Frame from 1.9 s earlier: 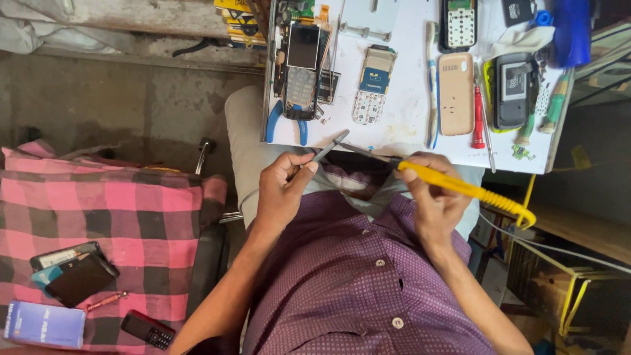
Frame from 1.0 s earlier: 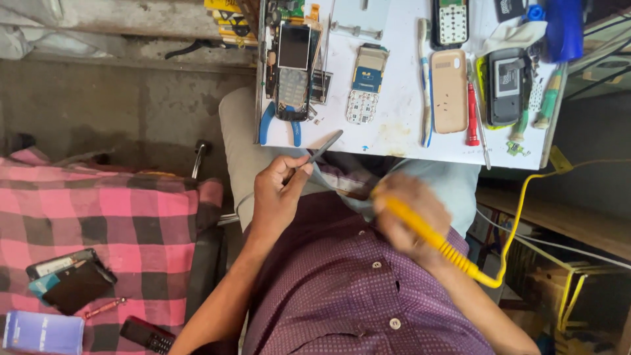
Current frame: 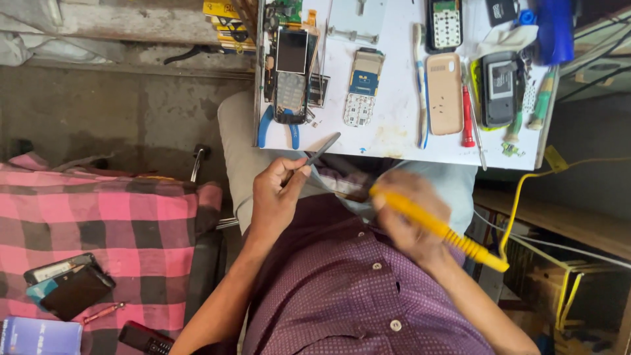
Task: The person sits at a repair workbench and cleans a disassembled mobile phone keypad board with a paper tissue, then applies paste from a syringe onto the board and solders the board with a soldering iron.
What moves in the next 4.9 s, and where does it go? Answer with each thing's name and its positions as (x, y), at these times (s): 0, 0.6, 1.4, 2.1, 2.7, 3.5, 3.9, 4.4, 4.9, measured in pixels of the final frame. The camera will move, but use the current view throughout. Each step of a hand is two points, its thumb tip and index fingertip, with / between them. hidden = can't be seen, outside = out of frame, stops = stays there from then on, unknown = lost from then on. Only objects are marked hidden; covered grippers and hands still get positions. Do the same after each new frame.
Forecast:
yellow soldering iron: (414, 212) (492, 183) (523, 187) (560, 177) (513, 171) (464, 162) (447, 165) (436, 167) (434, 163)
thin grey metal file: (321, 150) (323, 152) outside hidden hidden hidden hidden hidden hidden
blue and white phone keypad board: (363, 87) (363, 87) (363, 87) (363, 87) (362, 91) (363, 69) stops
left hand: (307, 169)/(308, 166) (314, 174)/(308, 175) outside (374, 123)/(347, 82) (364, 125)/(346, 98) (356, 107)/(350, 90) (355, 103)/(347, 86) stops
right hand: (376, 194)/(384, 186) (470, 172)/(483, 167) (500, 174)/(515, 170) (540, 160)/(557, 155) (491, 161)/(506, 157) (440, 144)/(455, 141) (420, 141)/(434, 139) (410, 144)/(425, 142) (408, 140)/(422, 138)

